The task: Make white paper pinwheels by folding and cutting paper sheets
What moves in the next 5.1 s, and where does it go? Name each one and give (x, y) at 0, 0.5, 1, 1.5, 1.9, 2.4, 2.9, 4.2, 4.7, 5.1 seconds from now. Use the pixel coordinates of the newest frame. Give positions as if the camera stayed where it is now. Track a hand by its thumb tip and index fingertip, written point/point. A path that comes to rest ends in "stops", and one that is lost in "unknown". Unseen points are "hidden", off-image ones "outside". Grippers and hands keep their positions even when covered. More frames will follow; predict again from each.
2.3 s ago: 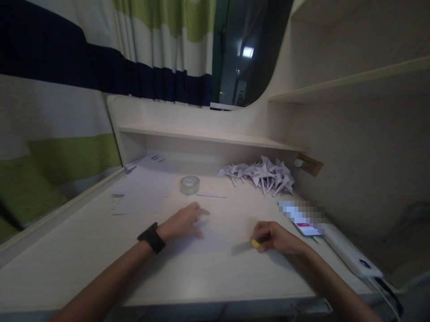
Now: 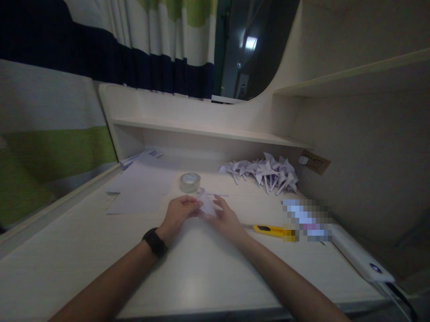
folded white paper square: (206, 204) (212, 205) (213, 206) (210, 210) (211, 207) (210, 223) (217, 237) (211, 239) (203, 239) (204, 243)
left hand: (204, 202)/(200, 204) (205, 202)/(204, 204) (196, 201)/(193, 202) (195, 205)/(196, 205) (193, 206)/(197, 205) (196, 207)/(195, 210) (206, 221)/(205, 218) (186, 220)/(179, 227) (184, 216)/(181, 218) (210, 245)/(209, 228)
right hand: (205, 216)/(214, 195) (219, 200)/(218, 198) (227, 204)/(229, 200) (224, 210)/(223, 206) (230, 211)/(226, 205) (236, 213)/(229, 214) (220, 228)/(223, 230) (244, 230)/(243, 232) (258, 217)/(254, 217) (272, 238)/(265, 225)

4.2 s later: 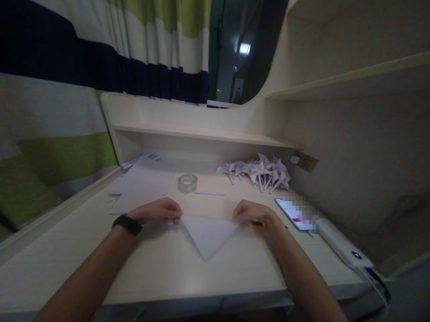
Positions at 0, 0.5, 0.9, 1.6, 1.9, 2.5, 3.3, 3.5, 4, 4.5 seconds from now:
yellow utility knife: (259, 224) (259, 224) (261, 225) (257, 223) (247, 227) (246, 228) (245, 228) (246, 224) (242, 225) (227, 227)
left hand: (184, 215)/(177, 223) (182, 213)/(180, 215) (206, 239)/(206, 224) (202, 221)/(200, 225) (203, 241)/(197, 246) (201, 238)/(200, 242) (191, 231)/(208, 208) (190, 230)/(209, 209) (190, 232)/(208, 211) (189, 228)/(208, 214)
right hand: (237, 224)/(236, 226) (249, 212)/(247, 212) (264, 231)/(258, 220) (262, 228)/(260, 226) (253, 233)/(249, 229) (254, 235)/(248, 229) (253, 233)/(247, 228) (254, 231)/(248, 226) (249, 231)/(244, 226) (221, 218)/(221, 223)

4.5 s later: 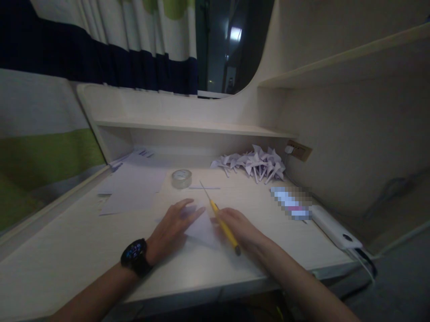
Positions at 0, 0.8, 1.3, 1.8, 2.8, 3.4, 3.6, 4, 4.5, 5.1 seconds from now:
yellow utility knife: (222, 222) (227, 213) (234, 224) (236, 226) (238, 228) stops
folded white paper square: (204, 229) (202, 225) (203, 228) (209, 226) (211, 231) stops
left hand: (184, 224)/(203, 210) (194, 222)/(193, 223) (200, 215)/(194, 219) (204, 219)/(210, 206) (210, 233)/(218, 220) (213, 242)/(225, 227) (213, 242)/(225, 226) (213, 241)/(226, 228) (213, 240)/(225, 228) (212, 239)/(224, 224)
right hand: (216, 212)/(216, 218) (225, 212)/(226, 211) (239, 229)/(236, 227) (238, 229)/(233, 229) (243, 230)/(233, 228) (246, 232)/(236, 230) (246, 232)/(236, 230) (240, 233)/(233, 229) stops

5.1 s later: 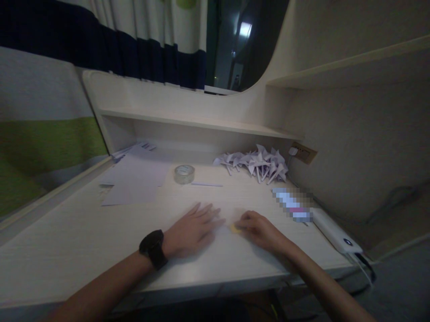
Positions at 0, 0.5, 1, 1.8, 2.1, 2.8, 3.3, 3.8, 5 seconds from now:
yellow utility knife: (242, 227) (242, 229) (242, 229) (240, 225) (240, 224) (253, 237) (255, 231) (257, 229) (267, 226)
folded white paper square: (214, 229) (214, 229) (214, 230) (213, 231) (213, 231) (213, 230) (210, 224) (202, 233) (193, 223)
left hand: (214, 236)/(226, 221) (209, 231)/(219, 220) (207, 229)/(218, 219) unknown
right hand: (241, 232)/(234, 229) (240, 234)/(234, 230) (236, 232)/(230, 228) (233, 230)/(230, 228) (233, 230)/(229, 227) (250, 244)/(244, 238) (251, 236)/(246, 232) (252, 236)/(247, 229) (220, 236)/(211, 222)

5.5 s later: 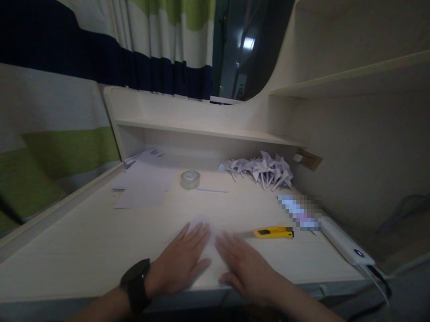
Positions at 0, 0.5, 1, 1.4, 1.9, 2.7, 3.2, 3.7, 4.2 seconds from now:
yellow utility knife: (269, 233) (269, 233) (264, 234) (249, 231) (247, 227) (244, 228) (241, 231) (241, 233) (243, 235)
left hand: (208, 263)/(215, 235) (208, 261)/(214, 233) (215, 232)/(219, 231) (215, 230)/(216, 231) (203, 238)/(212, 235) (213, 223)/(215, 227) (217, 222)/(217, 226) (215, 223)/(215, 226) (216, 243)/(230, 233)
right hand: (222, 284)/(215, 245) (252, 259)/(238, 245) (264, 235)/(257, 230) (248, 233)/(243, 228) (247, 232)/(241, 225) (242, 231)/(237, 226) (238, 234)/(233, 228) (239, 237)/(234, 233) (240, 237)/(235, 233)

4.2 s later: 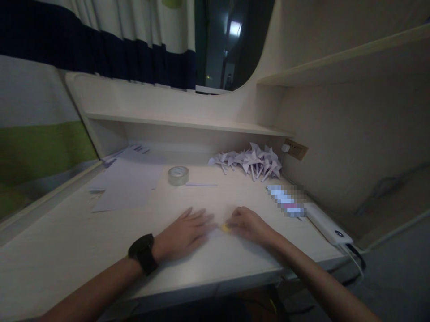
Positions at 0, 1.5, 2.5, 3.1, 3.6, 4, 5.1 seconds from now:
yellow utility knife: (232, 227) (231, 229) (226, 224) (248, 219) (252, 209) (247, 194) (246, 196)
folded white paper square: (200, 233) (200, 237) (200, 236) (200, 234) (199, 230) (197, 218) (196, 191)
left hand: (206, 238)/(220, 227) (201, 235)/(212, 224) (200, 236)/(212, 223) (199, 233)/(204, 218) (201, 246)/(204, 220) (206, 232)/(202, 209) (192, 192)/(190, 199)
right hand: (231, 229)/(225, 226) (227, 234)/(224, 231) (223, 230)/(219, 228) (247, 225)/(242, 222) (243, 202)/(247, 204) (232, 193)/(235, 191) (210, 191)/(212, 193)

